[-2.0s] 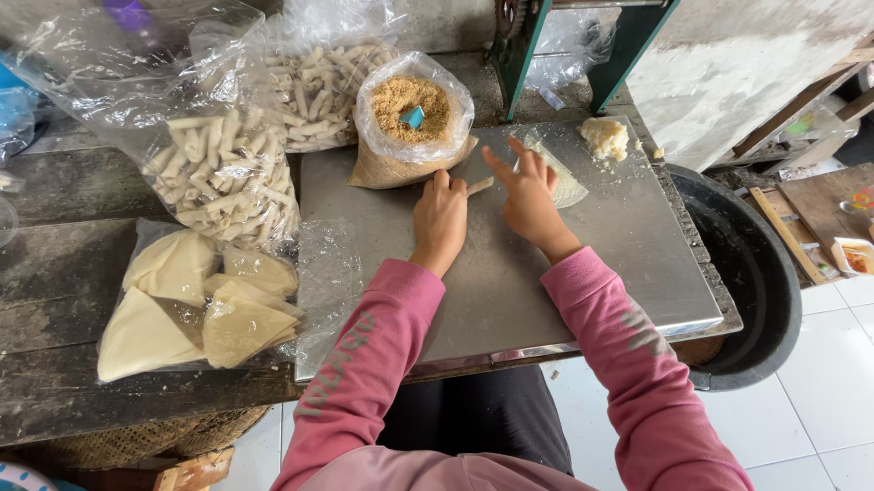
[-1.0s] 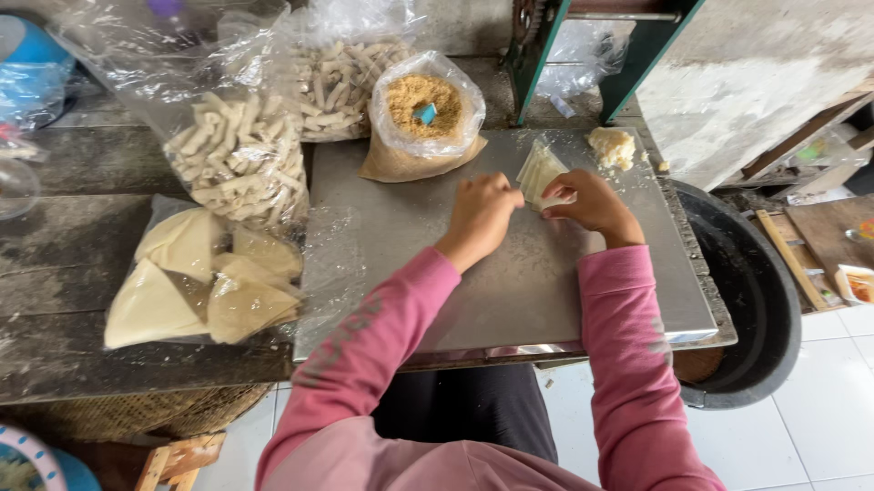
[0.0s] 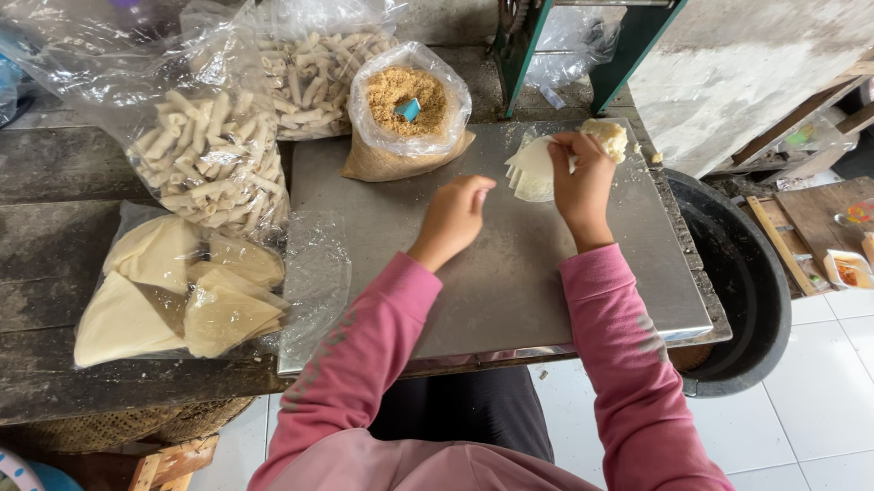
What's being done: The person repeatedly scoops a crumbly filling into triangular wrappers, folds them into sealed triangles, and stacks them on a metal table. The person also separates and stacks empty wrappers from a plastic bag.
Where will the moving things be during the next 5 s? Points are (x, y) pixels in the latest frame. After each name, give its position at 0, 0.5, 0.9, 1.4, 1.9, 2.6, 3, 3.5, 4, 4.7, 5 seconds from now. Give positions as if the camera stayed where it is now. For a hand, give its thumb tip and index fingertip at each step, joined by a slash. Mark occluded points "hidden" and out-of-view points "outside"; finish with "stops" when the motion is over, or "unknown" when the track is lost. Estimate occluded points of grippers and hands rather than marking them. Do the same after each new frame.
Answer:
small plastic scoop: (408, 109) (408, 109) (408, 109) (414, 89) (428, 83) (423, 93) (467, 127) (474, 221) (474, 227) (445, 96) (420, 108)
triangular pastry wrapper: (541, 164) (469, 228) (472, 224) (470, 226) (472, 225) (471, 222) (472, 220) (473, 227) stops
left hand: (485, 191)/(494, 182) (453, 207)/(451, 204) (449, 235)/(446, 211) (452, 235)/(446, 214) (451, 223)/(450, 209) (456, 230)/(443, 221) (455, 229)/(444, 226) (449, 230)/(445, 219) (449, 229)/(449, 217) (462, 233)/(460, 216) (467, 232)/(468, 218)
right hand: (553, 144)/(554, 138) (464, 221)/(460, 209) (451, 102)/(447, 87) (411, 75)/(406, 72) (429, 58)/(420, 53) (425, 78)/(422, 73) (472, 113)/(469, 109) (480, 208)/(477, 203) (486, 216)/(475, 207) (451, 78)/(456, 64) (465, 153)/(468, 142)

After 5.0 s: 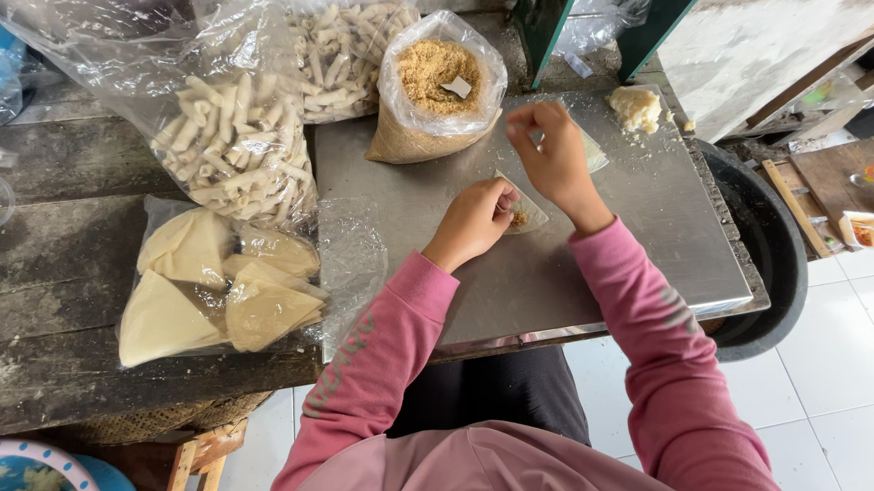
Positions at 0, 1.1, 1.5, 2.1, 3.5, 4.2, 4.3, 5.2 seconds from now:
triangular pastry wrapper: (520, 210) (514, 200) (509, 196) (507, 200) (506, 191) (506, 190) (505, 191) (493, 174)
left hand: (508, 215)/(509, 200) (515, 231)/(501, 221) (506, 230)/(501, 220) (509, 212)/(499, 204) (504, 202)/(495, 203) (505, 198)/(491, 195) (505, 195)/(495, 193) (480, 186)/(490, 166)
right hand: (511, 132)/(513, 120) (522, 219)/(533, 198) (519, 224)/(515, 213) (508, 209)/(512, 199) (516, 200)/(522, 196) (514, 195)/(520, 188) (513, 195)/(518, 187) (517, 181)/(503, 156)

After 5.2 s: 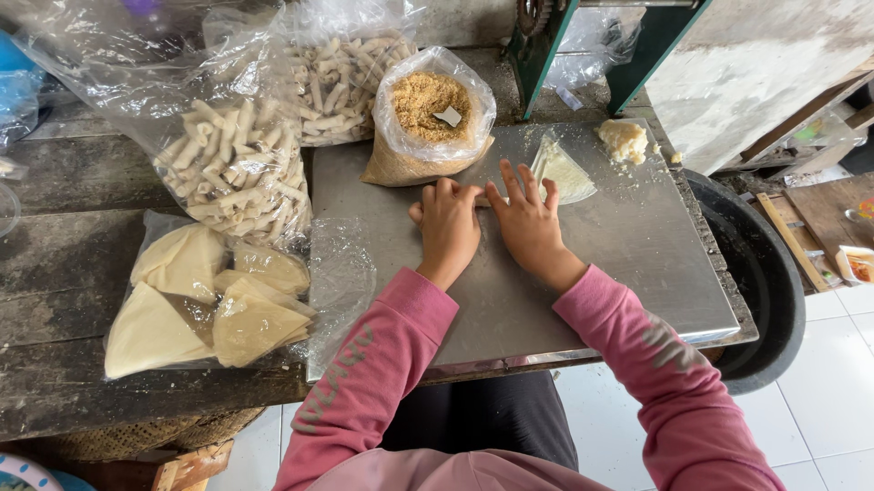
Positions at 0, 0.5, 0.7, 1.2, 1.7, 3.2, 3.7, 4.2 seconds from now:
small plastic scoop: (448, 117) (448, 117) (448, 117) (448, 117) (448, 117) (448, 117) (441, 123) (426, 81)
triangular pastry wrapper: (482, 200) (488, 191) (479, 190) (396, 146) hidden hidden hidden hidden
triangular pastry wrapper: (569, 176) (569, 176) (569, 176) (569, 182) (568, 187) (506, 228) (498, 227) (496, 228)
left hand: (470, 211)/(478, 193) (473, 207)/(475, 186) (476, 202)/(474, 188) (364, 166)/(363, 158) (392, 132)/(389, 140) (482, 217)/(475, 217) (473, 232)/(472, 214) (467, 226)/(470, 215)
right hand: (506, 208)/(492, 183) (530, 209)/(488, 182) (523, 211)/(486, 186) (551, 177)/(532, 133) (576, 170)/(571, 158) (506, 198)/(502, 193) (451, 128)/(462, 120) (440, 80)/(440, 73)

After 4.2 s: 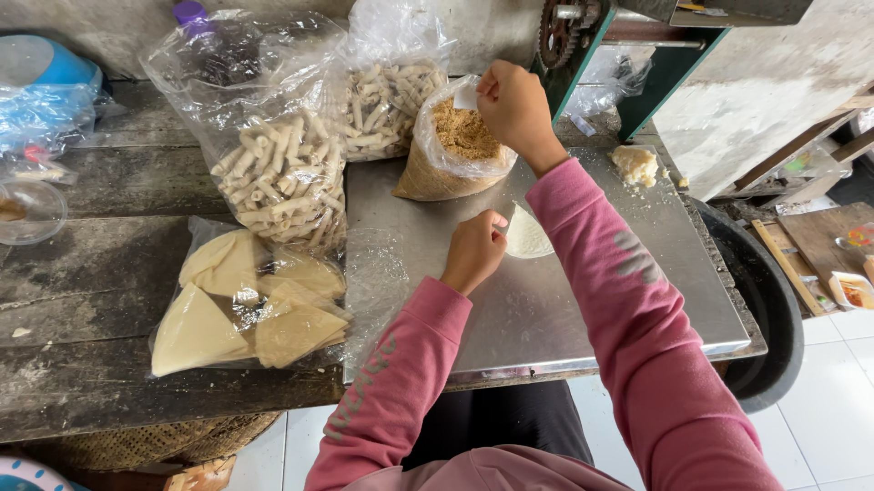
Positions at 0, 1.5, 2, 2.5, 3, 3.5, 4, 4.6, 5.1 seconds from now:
small plastic scoop: (466, 98) (477, 125) (504, 121) (521, 232) (524, 239) (544, 189) (478, 133) (525, 199) (524, 238)
right hand: (481, 98)/(482, 91) (485, 116)/(482, 113) (519, 115)/(517, 112) (532, 222)/(529, 217) (536, 230)/(531, 224) (559, 176)/(557, 170) (490, 115)/(487, 113) (541, 187)/(538, 182) (539, 230)/(535, 225)

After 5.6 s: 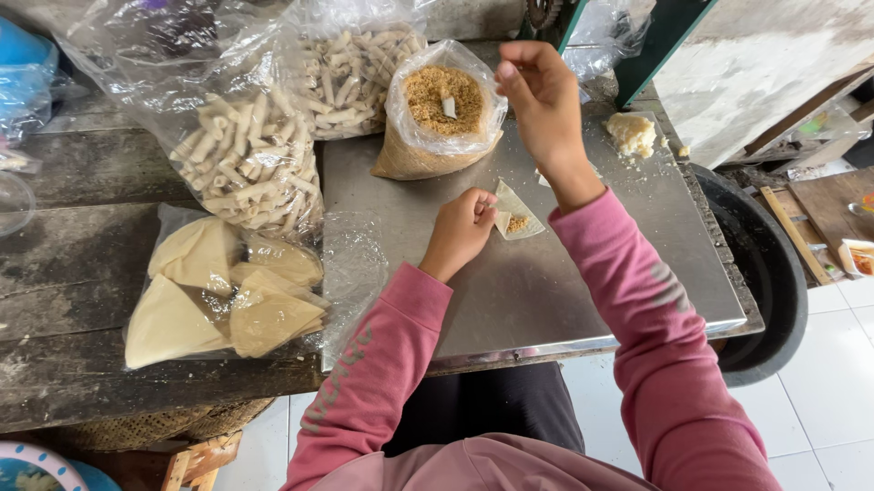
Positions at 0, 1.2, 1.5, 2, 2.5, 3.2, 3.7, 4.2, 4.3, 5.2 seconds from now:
triangular pastry wrapper: (515, 215) (508, 208) (504, 203) (503, 203) (504, 209) (508, 201) (507, 201) (507, 205) (507, 198) (505, 185)
left hand: (495, 211)/(492, 201) (505, 229)/(500, 225) (501, 234)/(500, 230) (506, 214)/(497, 215) (500, 215)/(494, 215) (503, 211)/(496, 212) (505, 213)/(497, 214) (506, 216)/(499, 211) (501, 204)/(496, 206) (485, 200)/(495, 184)
right hand: (503, 73)/(506, 59) (522, 218)/(529, 207) (513, 229)/(510, 216) (508, 210)/(509, 211) (506, 220)/(515, 216) (515, 212)/(520, 210) (515, 217)/(517, 211) (516, 216)/(517, 207) (516, 205)/(517, 199) (524, 202)/(503, 173)

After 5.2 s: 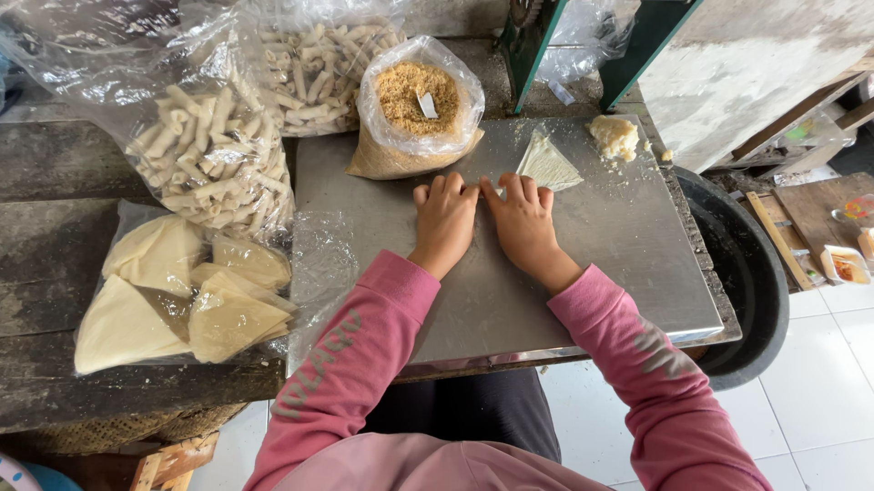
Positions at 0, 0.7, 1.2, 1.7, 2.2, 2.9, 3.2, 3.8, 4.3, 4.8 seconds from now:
triangular pastry wrapper: (485, 191) (486, 180) (496, 175) (175, 15) hidden hidden hidden hidden hidden hidden
triangular pastry wrapper: (552, 164) (552, 164) (552, 164) (549, 181) (555, 169) (586, 148) (606, 139) (585, 162) (537, 227) (513, 231)
triangular pastry wrapper: hidden hidden hidden hidden hidden (550, 163) (552, 155) (514, 203) (478, 230) (478, 230)
left hand: (464, 205)/(475, 190) (465, 198)/(476, 175) (495, 180)/(480, 188) outside (523, 198)/(516, 185) (535, 162)/(517, 154) (535, 151)/(524, 146) (502, 189)/(497, 182) (460, 226)/(452, 215) (459, 224)/(452, 214)
right hand: (504, 209)/(483, 178) (519, 198)/(490, 169) (549, 182)/(525, 154) (549, 174)/(548, 158) (537, 181)/(540, 170) (593, 139)/(592, 139) (616, 127)/(611, 132) (581, 145)/(579, 140) (516, 206)/(510, 201) (420, 109)/(400, 101)

